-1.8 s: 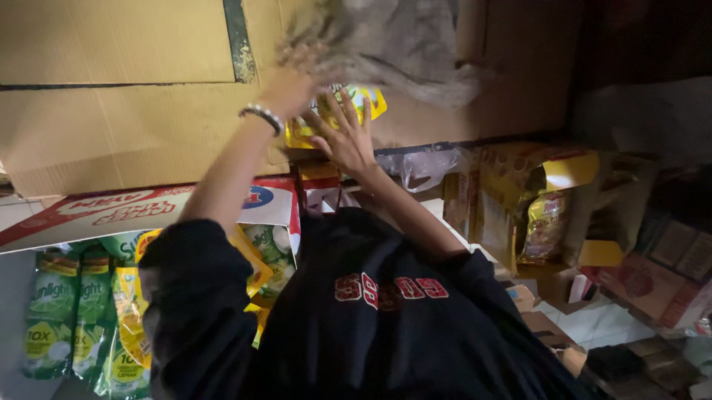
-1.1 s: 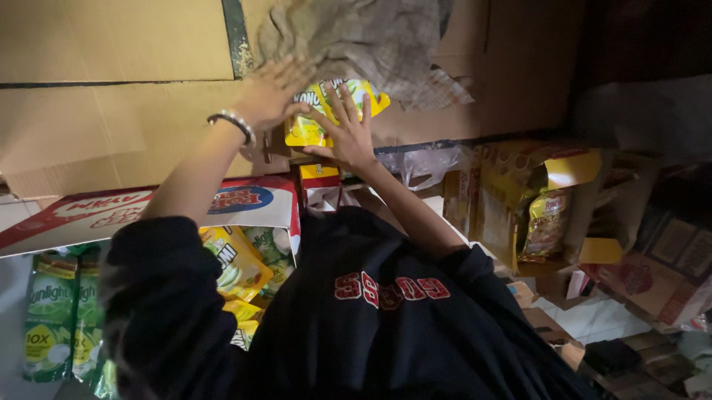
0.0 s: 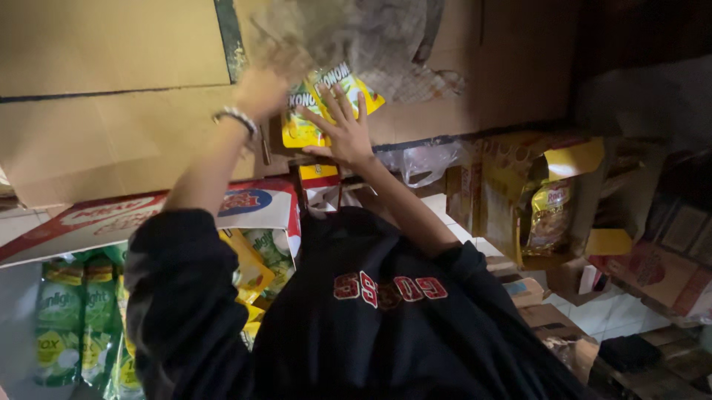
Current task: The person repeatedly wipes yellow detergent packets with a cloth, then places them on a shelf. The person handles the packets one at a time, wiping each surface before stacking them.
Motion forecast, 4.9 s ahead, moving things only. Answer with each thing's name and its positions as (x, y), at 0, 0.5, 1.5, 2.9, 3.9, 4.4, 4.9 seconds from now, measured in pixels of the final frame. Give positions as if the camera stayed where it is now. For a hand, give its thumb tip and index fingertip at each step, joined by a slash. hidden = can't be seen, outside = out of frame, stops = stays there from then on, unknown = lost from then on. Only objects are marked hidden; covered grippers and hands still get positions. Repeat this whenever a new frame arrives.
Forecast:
gray checked cloth: (362, 39) (359, 41) (379, 53) (371, 50) (394, 30) (387, 20) (380, 11)
bunch of yellow detergent packets: (325, 103) (325, 103) (316, 93) (313, 96) (325, 82) (320, 80) (306, 84)
left hand: (282, 84)/(308, 59) (281, 112)/(318, 89) (323, 80)/(318, 44) (294, 132)/(303, 70) stops
right hand: (303, 150)/(301, 108) (304, 151)/(306, 113) (412, 88)/(414, 72) (318, 146)/(307, 133) (384, 76)/(382, 65) (398, 24)/(396, 17) (305, 57)/(300, 39)

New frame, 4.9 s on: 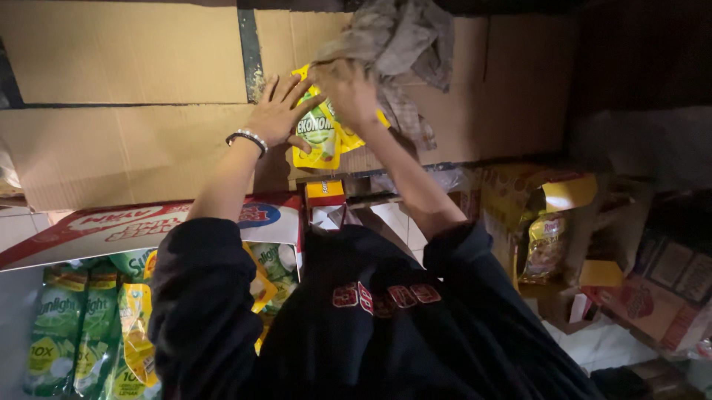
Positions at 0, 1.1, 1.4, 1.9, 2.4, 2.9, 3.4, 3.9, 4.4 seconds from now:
gray checked cloth: (395, 47) (407, 55) (402, 57) (400, 60) (399, 69) (402, 65) (402, 74) (400, 74) (375, 83)
left hand: (309, 154)/(322, 95) (312, 155)/(323, 96) (312, 157)/(323, 96) (312, 156)/(317, 86) (312, 156)/(313, 85) (312, 156)/(312, 85) (312, 157)/(314, 85) (321, 134)/(313, 84) (309, 104)/(313, 86)
right hand: (323, 85)/(319, 68) (378, 113)/(375, 101) (342, 84)/(335, 62) (332, 84)/(319, 62) (343, 144)/(335, 131) (331, 81)/(322, 63) (359, 142)/(352, 125) (327, 123)/(317, 109) (311, 168)/(298, 160)

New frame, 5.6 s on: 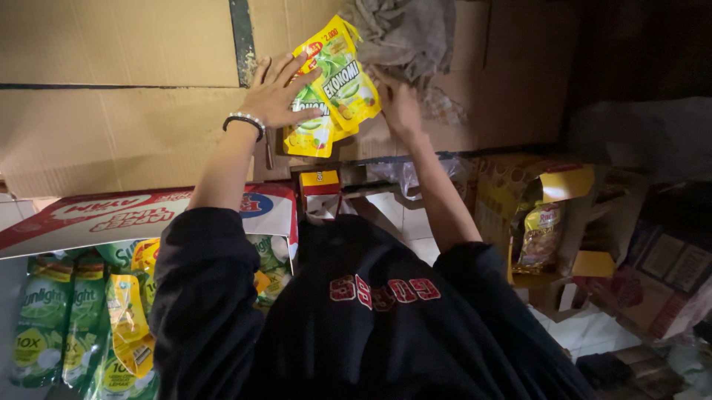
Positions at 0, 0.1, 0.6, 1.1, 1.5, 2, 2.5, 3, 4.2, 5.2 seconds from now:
gray checked cloth: (406, 39) (406, 38) (413, 42) (397, 42) (402, 37) (403, 43) (399, 45) (407, 35) (414, 68) (405, 43)
left hand: (319, 116)/(317, 70) (319, 115)/(318, 69) (318, 115)/(316, 68) (319, 114)/(314, 67) (320, 114)/(317, 67) (322, 115)/(305, 58) (323, 116)/(302, 66) (322, 115)/(305, 66) stops
right hand: (380, 83)/(375, 64) (383, 86)/(378, 66) (387, 90)/(381, 66) (338, 72)/(314, 49) (334, 54)/(321, 27) (343, 78)/(317, 56) (328, 74)/(301, 61) (344, 56)/(337, 29) (357, 147)/(348, 135) (330, 66)/(305, 49)

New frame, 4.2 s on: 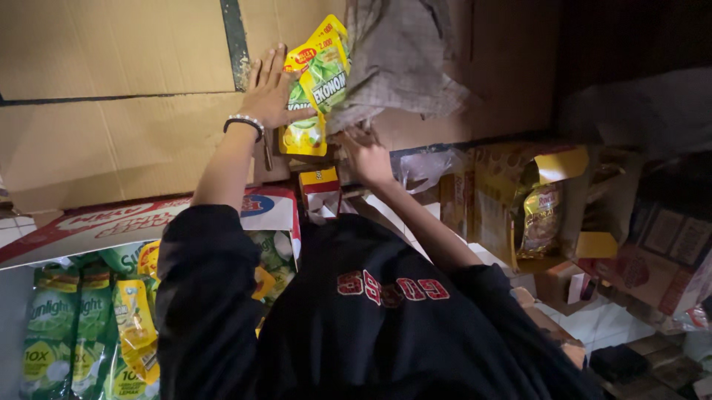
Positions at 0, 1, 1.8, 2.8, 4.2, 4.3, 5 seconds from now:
gray checked cloth: (398, 61) (388, 37) (383, 39) (407, 47) (407, 59) (408, 60) (415, 64)
bunch of yellow detergent packets: (318, 87) (318, 87) (318, 87) (324, 87) (341, 105) (342, 105) (341, 92)
left hand: (313, 115)/(295, 70) (309, 112)/(295, 64) (311, 112)/(295, 56) (307, 69)/(283, 40) (324, 67)/(315, 57) (326, 67)/(323, 53) (339, 139)/(341, 137)
right hand: (347, 143)/(338, 132) (315, 65)/(290, 50) (312, 72)/(275, 50) (389, 106)/(390, 83) (387, 115)/(395, 97) (387, 115)/(394, 97) (395, 123)/(396, 110)

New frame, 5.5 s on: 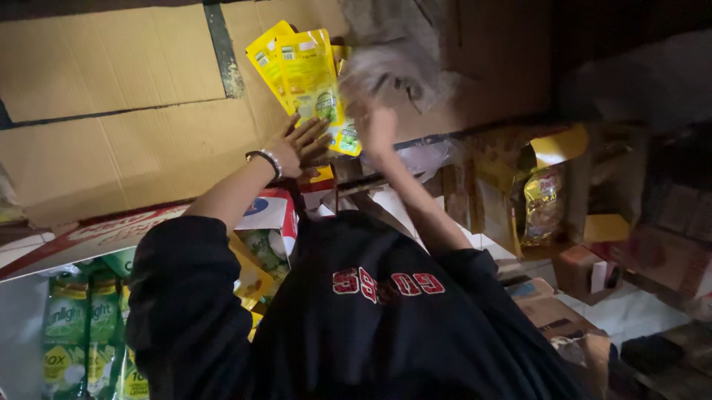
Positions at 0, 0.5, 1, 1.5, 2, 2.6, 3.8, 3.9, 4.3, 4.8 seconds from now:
gray checked cloth: (392, 67) (387, 57) (350, 38) (338, 25) (352, 17) (357, 21) (380, 8) (388, 8) (387, 18) (392, 26)
right hand: (359, 110)/(349, 102) (324, 102)/(309, 73) (278, 92)/(260, 65) (266, 92)/(248, 60) (259, 40)/(246, 26) (261, 40)/(258, 38) (314, 28)/(321, 17) (341, 5)/outside (357, 62)/(351, 53) (382, 67)/(389, 61)

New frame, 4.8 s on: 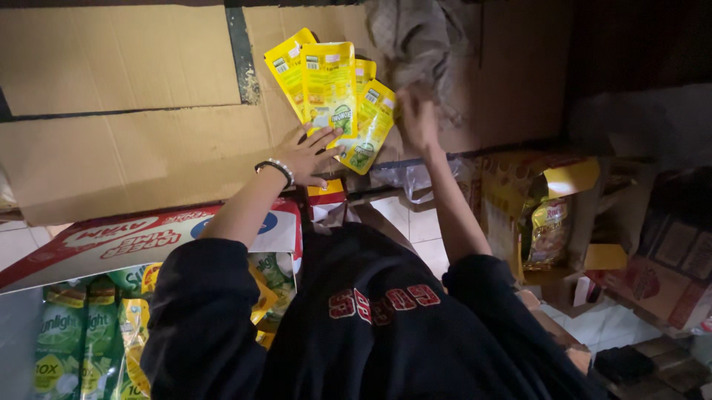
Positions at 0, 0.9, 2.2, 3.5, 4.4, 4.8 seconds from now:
gray checked cloth: (414, 50) (414, 47) (412, 39) (419, 37) (413, 35) (398, 35)
left hand: (323, 188)/(343, 146) (325, 172)/(345, 143) (323, 183)/(342, 143) stops
right hand: (401, 90)/(408, 84) (349, 84)/(351, 51) (361, 56)/(364, 40) (367, 69)/(370, 40) (365, 51)/(362, 36) (325, 48)/(315, 23)

